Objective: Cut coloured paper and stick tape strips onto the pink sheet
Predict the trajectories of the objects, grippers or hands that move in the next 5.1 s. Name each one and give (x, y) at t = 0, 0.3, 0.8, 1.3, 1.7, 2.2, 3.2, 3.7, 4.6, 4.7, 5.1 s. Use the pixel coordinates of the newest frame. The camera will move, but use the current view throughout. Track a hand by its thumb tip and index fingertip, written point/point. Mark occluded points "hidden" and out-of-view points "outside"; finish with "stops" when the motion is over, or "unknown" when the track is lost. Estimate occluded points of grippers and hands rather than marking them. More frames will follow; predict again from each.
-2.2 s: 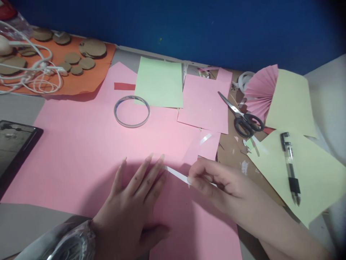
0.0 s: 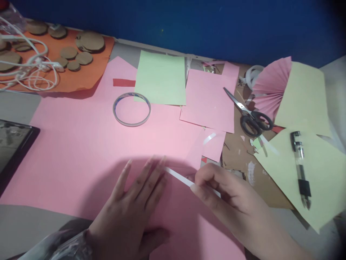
white tape strip: (180, 177) (179, 178) (180, 176) (177, 172) (179, 173) (178, 171) (179, 170) (179, 170) (179, 169) (179, 170) (184, 171)
left hand: (171, 230)/(168, 176) (171, 231)/(168, 177) (172, 231)/(168, 177) (168, 227)/(162, 167) (168, 220)/(165, 165) (172, 219)/(167, 164) (174, 214)/(168, 163) (174, 213)/(168, 162) (174, 216)/(168, 164) (173, 215)/(168, 164) (183, 229)/(180, 167)
right hand: (190, 180)/(202, 197) (190, 180)/(202, 198) (192, 176)/(200, 190) (194, 172)/(203, 184) (196, 175)/(204, 187) (194, 173)/(206, 184) (197, 171)/(208, 182) (196, 171)/(208, 182) (196, 171)/(206, 182) (196, 171)/(205, 181) (199, 171)/(203, 182)

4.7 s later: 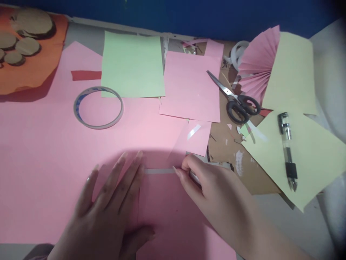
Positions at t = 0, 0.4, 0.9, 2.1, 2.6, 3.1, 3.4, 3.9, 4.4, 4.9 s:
white tape strip: (162, 171) (167, 172) (166, 172) (143, 204) (136, 186) (138, 184) (143, 180) (148, 182) (148, 181) (156, 179)
pink paper sheet with taped edge: (180, 224) (180, 224) (180, 224) (182, 255) (166, 239) (167, 238) (166, 234) (163, 239) stops
left hand: (158, 223)/(146, 168) (169, 236)/(159, 171) (163, 222)/(157, 171) (132, 219)/(125, 205) (105, 200)/(113, 200) (101, 204)/(102, 196) (147, 231)/(137, 186) (141, 229)/(125, 182) stops
right hand: (180, 170)/(191, 180) (184, 170)/(189, 181) (181, 169)/(187, 180) (169, 197)/(177, 205) (159, 178)/(164, 188) (159, 179)/(165, 188) (159, 177)/(166, 187) (166, 182)/(164, 187) (168, 180)/(160, 177) (187, 176)/(193, 184)

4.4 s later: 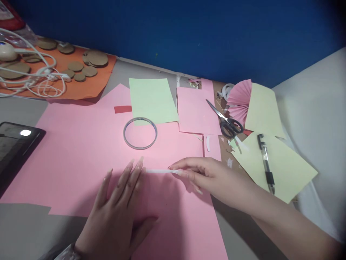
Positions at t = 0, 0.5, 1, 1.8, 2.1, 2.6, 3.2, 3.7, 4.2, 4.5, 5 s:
white tape strip: (163, 171) (169, 171) (167, 170) (168, 171) (172, 172) (182, 174) (176, 172) (181, 174) (180, 177) (179, 179) (177, 172)
left hand: (153, 213)/(146, 170) (153, 213)/(145, 170) (151, 213)/(146, 171) (152, 216)/(147, 170) (166, 216)/(162, 167) (175, 213)/(173, 166) (172, 213)/(169, 164) (172, 219)/(178, 173) (171, 225)/(175, 180) (171, 226)/(175, 182) (173, 227)/(179, 180)
right hand: (180, 169)/(172, 169) (193, 169)/(197, 177) (193, 167)/(201, 179) (197, 167)/(202, 177) (197, 168)/(202, 179) (199, 173)/(202, 184) (195, 171)/(204, 180) (200, 171)/(206, 183) (198, 174)/(208, 190) (197, 175)/(205, 191) (198, 170)/(202, 183)

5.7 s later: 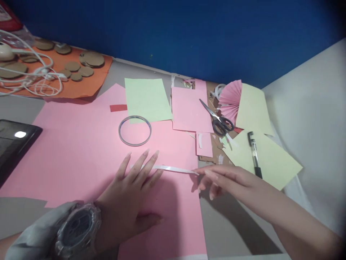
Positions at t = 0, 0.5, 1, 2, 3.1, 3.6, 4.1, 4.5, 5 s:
white tape strip: (172, 169) (162, 166) (161, 166) (159, 168) (156, 168) (158, 168) stops
pink paper sheet with taped edge: (163, 210) (163, 210) (163, 210) (163, 210) (163, 209) (159, 202) stops
left hand: (163, 218)/(163, 170) (164, 217)/(162, 167) (164, 217)/(162, 168) (163, 217)/(162, 171) (153, 209)/(152, 163) stops
right hand: (207, 170)/(198, 181) (171, 161)/(176, 173) (164, 166)/(168, 163) (159, 165)/(169, 176) (167, 166)/(175, 177) (168, 166)/(173, 173) (175, 164)/(182, 173) (176, 167)/(182, 175) (175, 167)/(182, 174)

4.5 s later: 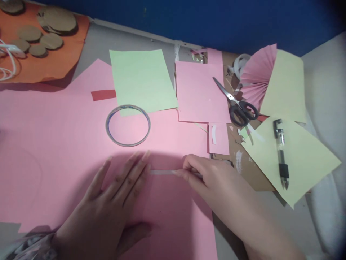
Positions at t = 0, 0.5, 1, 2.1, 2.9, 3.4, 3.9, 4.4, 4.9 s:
white tape strip: (162, 172) (162, 172) (162, 172) (171, 172) (159, 171) (173, 173) stops
pink paper sheet with taped edge: (162, 221) (162, 221) (162, 221) (175, 229) (170, 233) (168, 227) (167, 223) stops
right hand: (183, 169)/(191, 179) (181, 169)/(191, 178) (181, 167)/(192, 178) (188, 169)/(201, 183) (187, 169)/(197, 182) (188, 170)/(198, 185) (191, 169)/(206, 185) (192, 169)/(208, 186) (194, 170)/(206, 186)

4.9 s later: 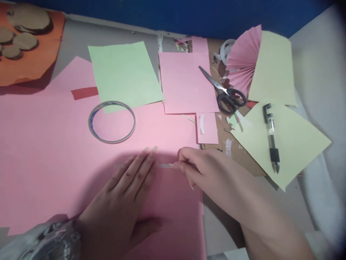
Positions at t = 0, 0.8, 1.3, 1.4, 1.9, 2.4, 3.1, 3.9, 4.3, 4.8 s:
white tape strip: (164, 165) (164, 166) (164, 166) (163, 166) (139, 164) (139, 163) (150, 163) (154, 163) stops
pink paper sheet with taped edge: (156, 214) (156, 214) (156, 214) (155, 216) (132, 222) (133, 219) (134, 212) (134, 209) stops
left hand: (161, 218)/(158, 165) (162, 217)/(159, 165) (161, 217)/(158, 164) (161, 216)/(158, 164) (150, 212)/(134, 160) (153, 211)/(135, 159) (155, 212)/(146, 161) (156, 211)/(147, 157) unknown
right hand: (182, 161)/(194, 176) (182, 163)/(193, 176) (180, 163)/(193, 176) (181, 163)/(194, 175) (156, 157)/(169, 172) (155, 157)/(165, 169) (159, 160)/(165, 171) (173, 160)/(179, 170) (175, 158)/(180, 167) (176, 159)/(181, 168)

